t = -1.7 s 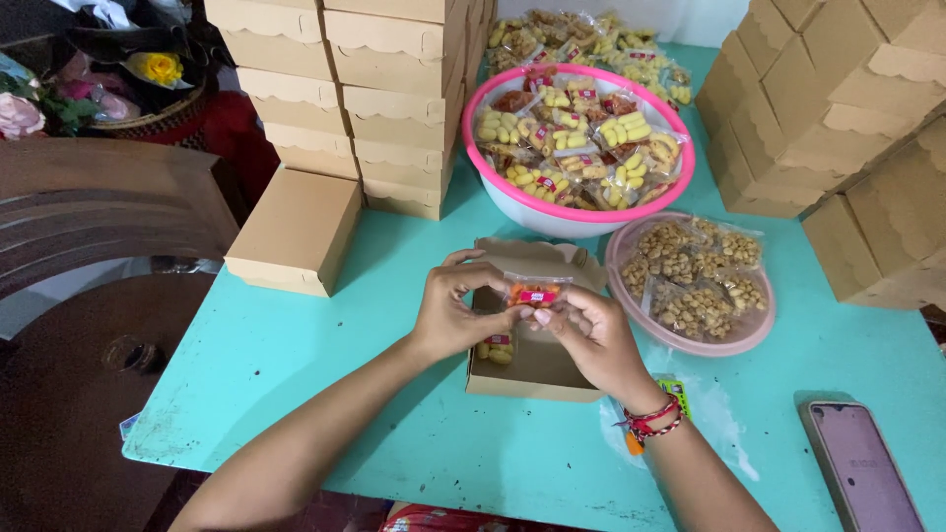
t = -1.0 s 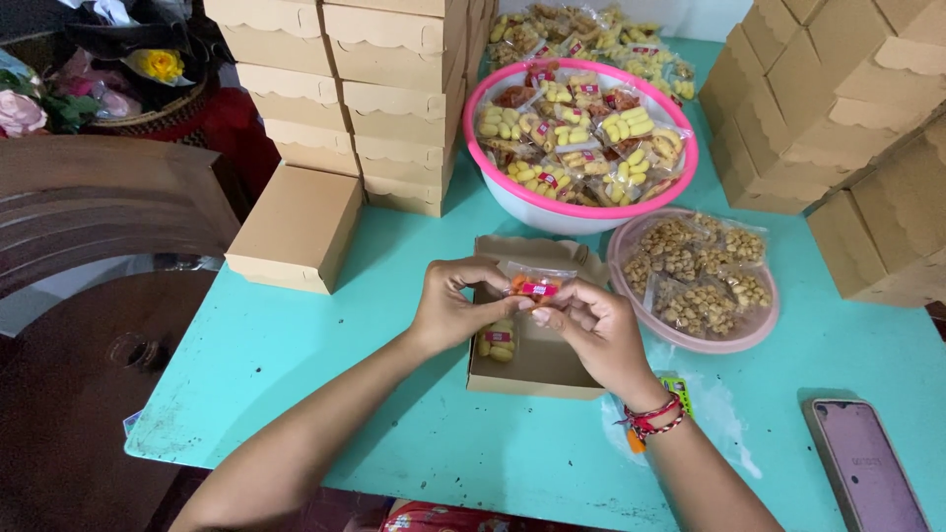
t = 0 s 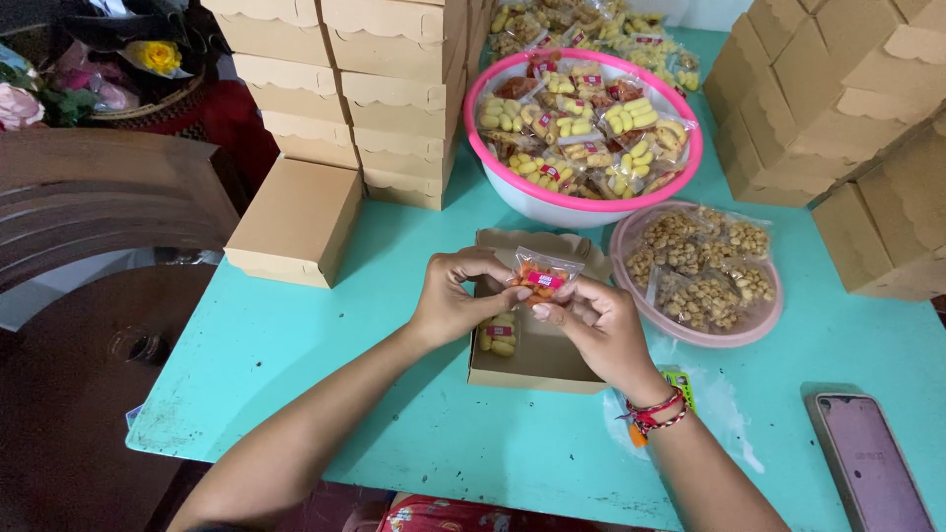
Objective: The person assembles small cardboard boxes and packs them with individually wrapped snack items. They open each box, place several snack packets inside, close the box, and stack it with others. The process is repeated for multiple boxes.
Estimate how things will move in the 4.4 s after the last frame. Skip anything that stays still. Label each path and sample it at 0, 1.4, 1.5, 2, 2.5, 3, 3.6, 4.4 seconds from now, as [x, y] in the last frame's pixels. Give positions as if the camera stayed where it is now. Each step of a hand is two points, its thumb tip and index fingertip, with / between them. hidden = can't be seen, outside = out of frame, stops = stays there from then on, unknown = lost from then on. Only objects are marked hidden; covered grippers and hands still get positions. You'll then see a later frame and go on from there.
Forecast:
orange-red snack packet: [544, 279] [539, 281] [537, 281] [539, 284] [541, 287] [536, 284] [542, 293] [547, 299]
left hand: [531, 293]/[521, 292] [534, 307]/[518, 303] [535, 306]/[517, 302] [533, 309]/[516, 306] [536, 315]/[519, 309] [533, 307]/[511, 304] [541, 325]/[524, 314] [539, 324]/[525, 323]
right hand: [537, 309]/[548, 311] [545, 304]/[552, 301] [545, 304]/[554, 300] [546, 302]/[546, 299] [554, 302]/[559, 309] [547, 307]/[580, 232] [545, 323]/[554, 259] [544, 335]/[553, 268]

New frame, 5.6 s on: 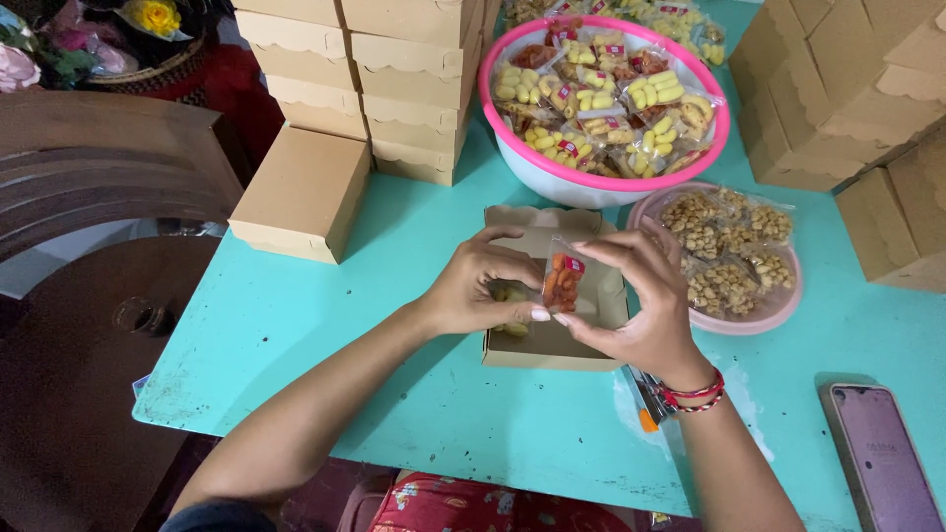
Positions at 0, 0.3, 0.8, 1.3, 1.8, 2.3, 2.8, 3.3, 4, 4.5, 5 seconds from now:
orange-red snack packet: [562, 279] [559, 285] [541, 307] [545, 315] stops
clear packet of peanuts: [661, 247] [661, 247] [661, 247] [661, 247] [661, 247] [661, 247] [661, 247] [665, 252] [654, 246] [685, 223] [680, 220]
left hand: [553, 311]/[543, 299] [546, 285]/[541, 286] [489, 219]/[500, 193] [510, 236]/[525, 217] [515, 238]/[523, 221] [515, 238]/[524, 221] [496, 223]/[516, 208] stops
right hand: [560, 314]/[575, 248] [557, 319]/[567, 251] [557, 331]/[552, 282] [554, 336]/[552, 308] [552, 332]/[552, 310] [545, 335]/[547, 305] [687, 225]/[686, 217] [636, 247]/[646, 231] [641, 241]/[646, 228] [717, 208]/[711, 206] [669, 222]/[699, 197]

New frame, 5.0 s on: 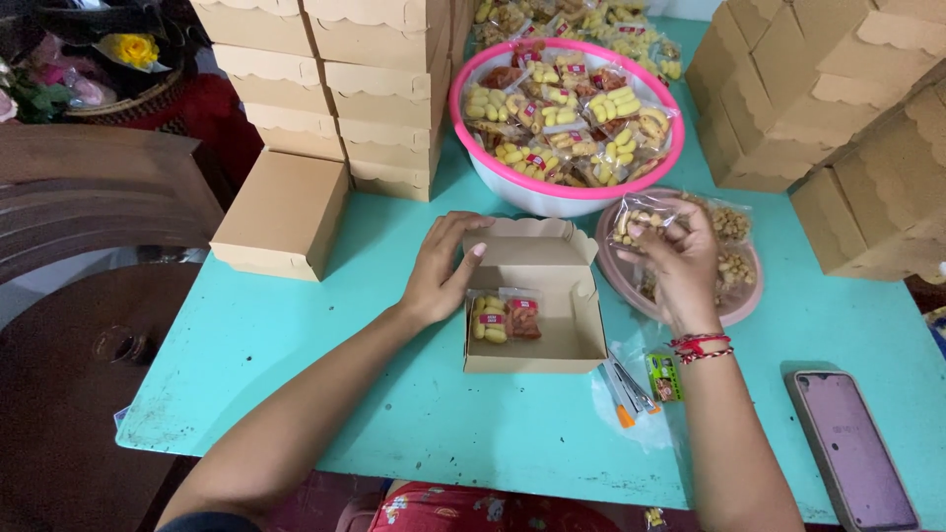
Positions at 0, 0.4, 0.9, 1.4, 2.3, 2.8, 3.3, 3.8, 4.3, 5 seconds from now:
clear packet of peanuts: [643, 225] [633, 229] [594, 251] [590, 248] [558, 281] [546, 309] [549, 315] stops
right hand: [635, 227]/[662, 203] [626, 230]/[649, 204] [587, 261]/[609, 199] [581, 290]/[599, 211] [563, 318]/[557, 248] [554, 342]/[543, 281] [560, 344]/[547, 289] [563, 346]/[554, 294] [566, 346]/[553, 292] [563, 346]/[539, 310]

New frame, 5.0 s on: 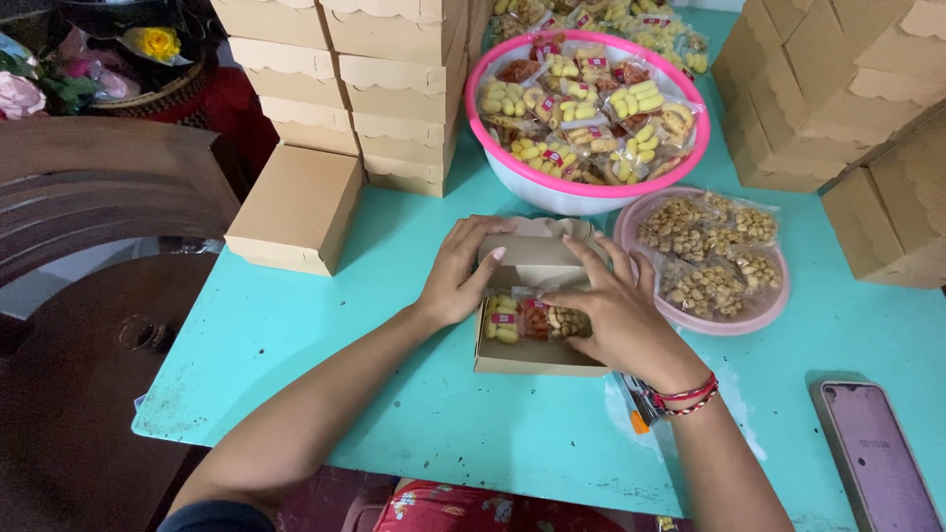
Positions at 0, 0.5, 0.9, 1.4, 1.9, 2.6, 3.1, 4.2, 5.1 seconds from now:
left hand: [498, 245]/[514, 229] [500, 246]/[513, 231] [499, 246]/[515, 231] [500, 247]/[513, 231] [502, 246]/[515, 232] [502, 248]/[514, 233] [502, 248]/[515, 234] [489, 234]/[493, 216] [479, 236]/[469, 218]
right hand: [576, 345]/[553, 308] [576, 346]/[549, 305] [575, 348]/[548, 319] [574, 346]/[548, 317] [575, 348]/[548, 323] [572, 346]/[553, 296] [570, 348]/[552, 307] [559, 344]/[544, 296] [605, 241]/[599, 222]

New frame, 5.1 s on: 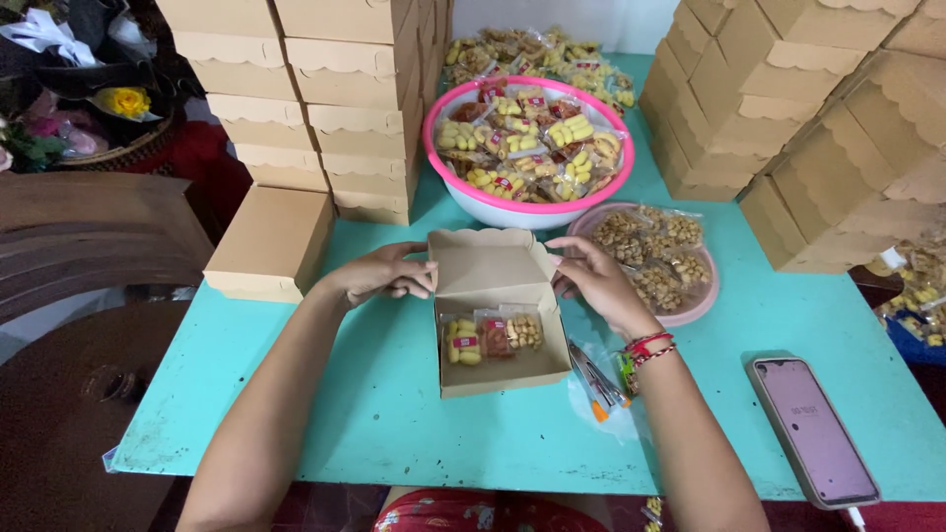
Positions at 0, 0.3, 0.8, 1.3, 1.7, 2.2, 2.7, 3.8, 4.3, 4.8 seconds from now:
brown cardboard box with scalloped lid: [500, 327] [499, 341] [495, 321] [500, 290] stops
left hand: [439, 265]/[430, 249] [425, 308]/[438, 276] [437, 286]/[443, 245] [444, 259]/[442, 235] [433, 271]/[452, 244] [449, 289]/[455, 243] [434, 352]/[450, 242] [446, 327]/[441, 237] [437, 350]/[448, 238] [443, 345]/[452, 236]
right hand: [556, 261]/[550, 244] [554, 268]/[547, 257] [551, 272]/[541, 253] [562, 271]/[562, 237] [566, 267]/[555, 247] [549, 274]/[539, 252] [545, 343]/[525, 260] [536, 325]/[525, 248] [542, 360]/[525, 253] [536, 331]/[520, 261]

